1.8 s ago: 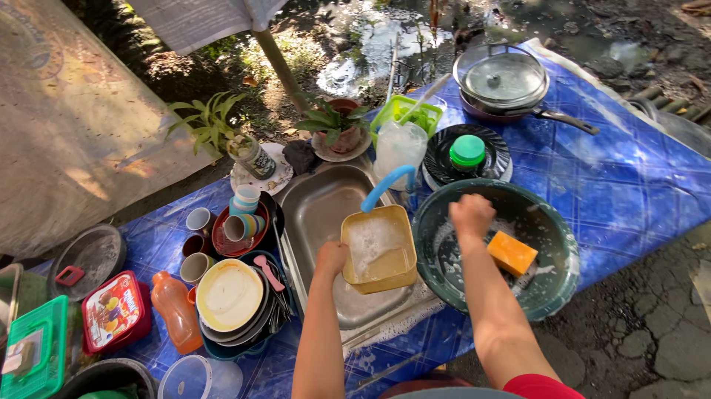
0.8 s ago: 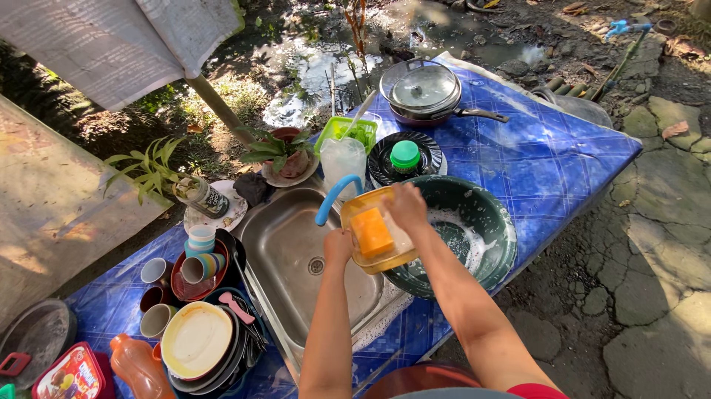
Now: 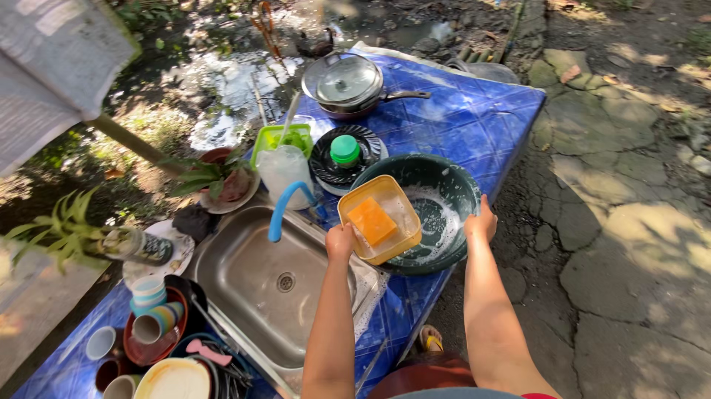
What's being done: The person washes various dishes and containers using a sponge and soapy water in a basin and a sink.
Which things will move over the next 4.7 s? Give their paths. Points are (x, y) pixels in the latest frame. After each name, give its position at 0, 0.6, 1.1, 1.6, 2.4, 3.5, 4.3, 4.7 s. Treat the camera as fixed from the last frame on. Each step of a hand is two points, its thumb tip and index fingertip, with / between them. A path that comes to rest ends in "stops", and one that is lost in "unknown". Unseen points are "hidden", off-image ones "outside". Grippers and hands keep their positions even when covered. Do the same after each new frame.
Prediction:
yellow square plastic container: (380, 219) (389, 202) (366, 230) (346, 253) (287, 281) (287, 260) stops
orange sponge: (372, 222) (390, 203) (364, 238) (351, 260) (295, 281) (285, 266) stops
dark green basin: (417, 214) (476, 174) stops
bright green round lid: (344, 152) (344, 152) (344, 152) (349, 148) (330, 267) (326, 300) (314, 305) (310, 307)
small white tub of green dish paste: (344, 160) (344, 160) hidden hidden hidden hidden (299, 306) (298, 310)
round teal scrub pad: (344, 146) (344, 146) (344, 146) (351, 143) (332, 262) (321, 268) (340, 296) (335, 291)
left hand: (348, 222)/(348, 230) (359, 201)/(359, 210) (337, 236)/(340, 242) (318, 265)/(321, 270) (278, 299)/(284, 302) (320, 306)/(312, 309) (303, 308)/(301, 308) (286, 305)/(299, 288)
right hand: (474, 216)/(485, 195) (457, 172)/(468, 153) (346, 165)/(352, 133) (340, 162)/(353, 144) (332, 283)/(335, 261) (325, 266)/(322, 258) (314, 292)/(324, 298) (315, 300)/(309, 289)

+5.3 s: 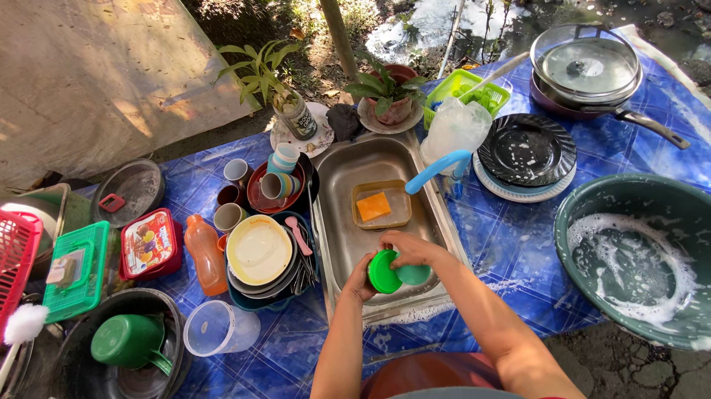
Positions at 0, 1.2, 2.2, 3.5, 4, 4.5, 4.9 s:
yellow square plastic container: (381, 205) (381, 205) (381, 205) (381, 205) (381, 205) (381, 205) (380, 230)
orange sponge: (373, 206) (373, 206) (373, 206) (373, 206) (373, 206) (373, 206) (380, 235)
bright green round lid: (384, 272) (386, 278) (385, 271) (385, 263) (381, 264) (344, 251) (344, 251)
small white tub of green dish paste: (379, 274) (376, 279) (376, 272) (348, 258) (339, 265) (346, 269) (354, 270)
left hand: (373, 251)/(386, 256) (373, 255)/(385, 258) (371, 252)/(382, 254) (330, 256)/(342, 248) (321, 263)/(333, 258) (324, 264)/(341, 264) (335, 261)/(348, 264)
right hand: (393, 269)/(385, 249) (387, 266)/(378, 259) (392, 263)/(385, 254) (393, 275)/(392, 255) (389, 263)/(393, 250) (387, 226)/(385, 216) (369, 249)/(370, 250)

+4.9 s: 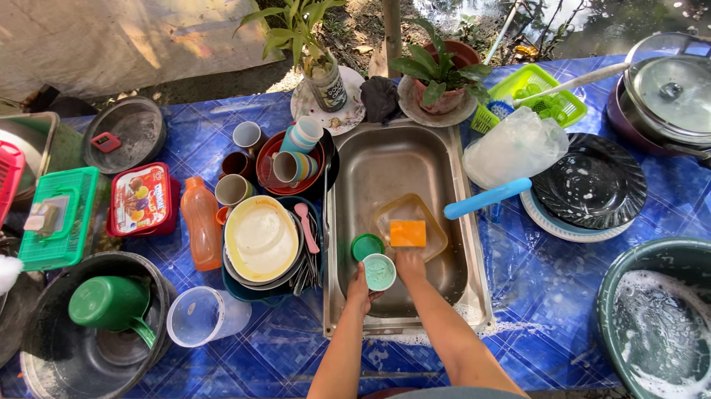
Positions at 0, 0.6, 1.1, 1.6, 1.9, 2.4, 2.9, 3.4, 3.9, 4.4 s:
orange sponge: (408, 233) (417, 236) (416, 239) (416, 239) (410, 225) (415, 223) (415, 223) (415, 223) (419, 227) (433, 243)
small white tub of green dish paste: (378, 273) (387, 285) stops
striped mug: (293, 166) (293, 166) (293, 166) (293, 166) (298, 163) (299, 173) (362, 199) (360, 210) (372, 213) (372, 213)
left hand: (360, 260)/(372, 264) (378, 264)/(379, 268) (385, 263)/(381, 251) (333, 213)/(320, 199) (313, 173)/(294, 164) (309, 173)/(301, 188) (342, 200)/(356, 191) (374, 216)/(358, 215) (382, 260)/(374, 246) (439, 216)/(441, 210)
right hand: (398, 252)/(398, 253) (399, 267)/(404, 253) (386, 247)/(386, 240) (370, 228)/(371, 226) (413, 239)/(410, 229) (401, 256)/(398, 244) (394, 188)/(380, 174) (414, 252)/(403, 230) (416, 244)/(417, 229) (467, 222)/(481, 200)

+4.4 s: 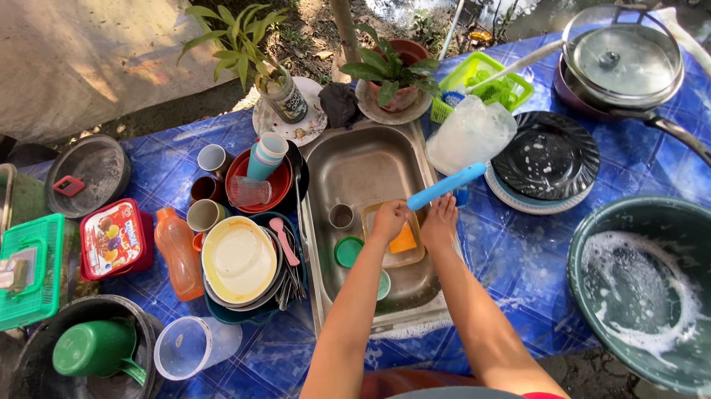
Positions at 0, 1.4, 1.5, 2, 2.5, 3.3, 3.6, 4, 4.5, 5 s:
orange sponge: (402, 238) (388, 225) (385, 223) (385, 239) (395, 227) (391, 248) (373, 244) (357, 253) (377, 262) (366, 239)
small white tub of green dish paste: (380, 285) (377, 244) (377, 240) (384, 240) (385, 227) (373, 248) (362, 249) (350, 252) (350, 250) (357, 248)
left hand: (404, 212)/(405, 206) (369, 245)/(363, 238) (371, 237)/(368, 229) (367, 230)/(371, 227) (373, 222)/(378, 219) (367, 239)/(376, 232) (356, 245)/(361, 236) (333, 254)/(338, 248) (331, 251)/(338, 246) (344, 249)/(350, 243)
right hand: (432, 213)/(441, 190) (386, 235)/(393, 221) (382, 238)/(386, 227) (384, 246)/(382, 236) (400, 223)/(400, 223) (460, 202)/(467, 198) (372, 252)/(379, 224) (362, 264)/(350, 247) (377, 260)/(365, 243) (367, 252)/(365, 232)

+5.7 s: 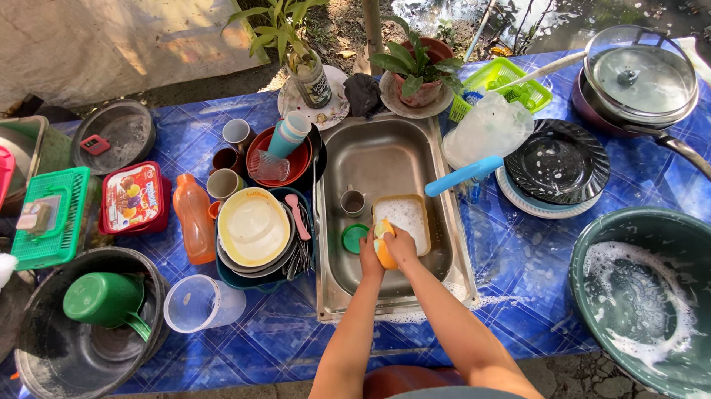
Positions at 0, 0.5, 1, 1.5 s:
orange sponge: (384, 246) (403, 222) (394, 228) (378, 209)
small white tub of green dish paste: (379, 236) (365, 259) (364, 275) (364, 275)
left hand: (380, 239)/(375, 224) (353, 254)/(353, 239) (352, 254)/(355, 249) (366, 210)/(358, 207)
right hand: (387, 235)/(385, 228) (405, 217)/(402, 205) (397, 237)/(389, 219) (379, 211)/(376, 200)

